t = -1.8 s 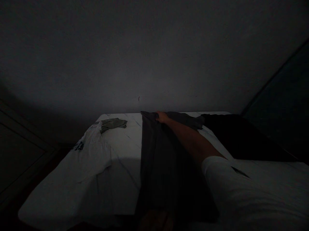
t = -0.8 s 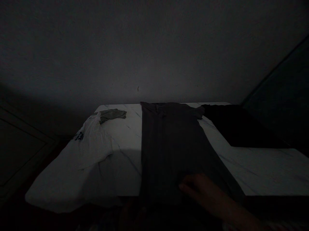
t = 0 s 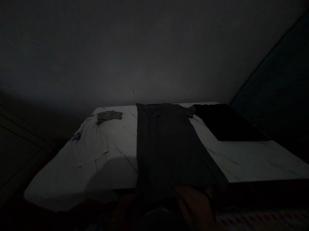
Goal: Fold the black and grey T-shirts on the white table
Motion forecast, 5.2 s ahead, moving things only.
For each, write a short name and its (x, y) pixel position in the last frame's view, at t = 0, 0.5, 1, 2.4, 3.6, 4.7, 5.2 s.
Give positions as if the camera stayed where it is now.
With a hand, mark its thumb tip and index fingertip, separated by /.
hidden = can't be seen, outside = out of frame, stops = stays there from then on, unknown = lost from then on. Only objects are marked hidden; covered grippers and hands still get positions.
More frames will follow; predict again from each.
dark grey T-shirt: (167, 139) (167, 138) (165, 137) (162, 129) (161, 128) (163, 130) (163, 130)
right hand: (181, 195)/(173, 188) (180, 202)/(171, 198) (166, 133)/(163, 132) (158, 107)/(159, 106) (159, 108)/(160, 105) (159, 111)/(160, 106) (163, 114)/(163, 110)

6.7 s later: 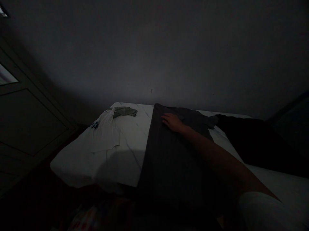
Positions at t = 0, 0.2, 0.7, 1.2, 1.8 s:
left hand: (140, 211)/(140, 204) (134, 192)/(132, 191) (132, 197)/(134, 195) (132, 204)/(134, 201) (140, 205)/(133, 197)
right hand: (162, 122)/(161, 118) (147, 132)/(146, 131) (144, 131)/(147, 130) (143, 131)/(146, 130) (175, 190)/(175, 199)

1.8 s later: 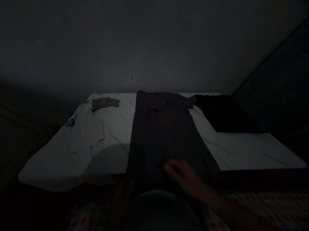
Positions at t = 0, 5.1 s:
dark grey T-shirt: (165, 126) (155, 124)
left hand: (135, 188)/(128, 183) (158, 122)/(158, 113)
right hand: (163, 167)/(164, 174) (177, 140)/(172, 137)

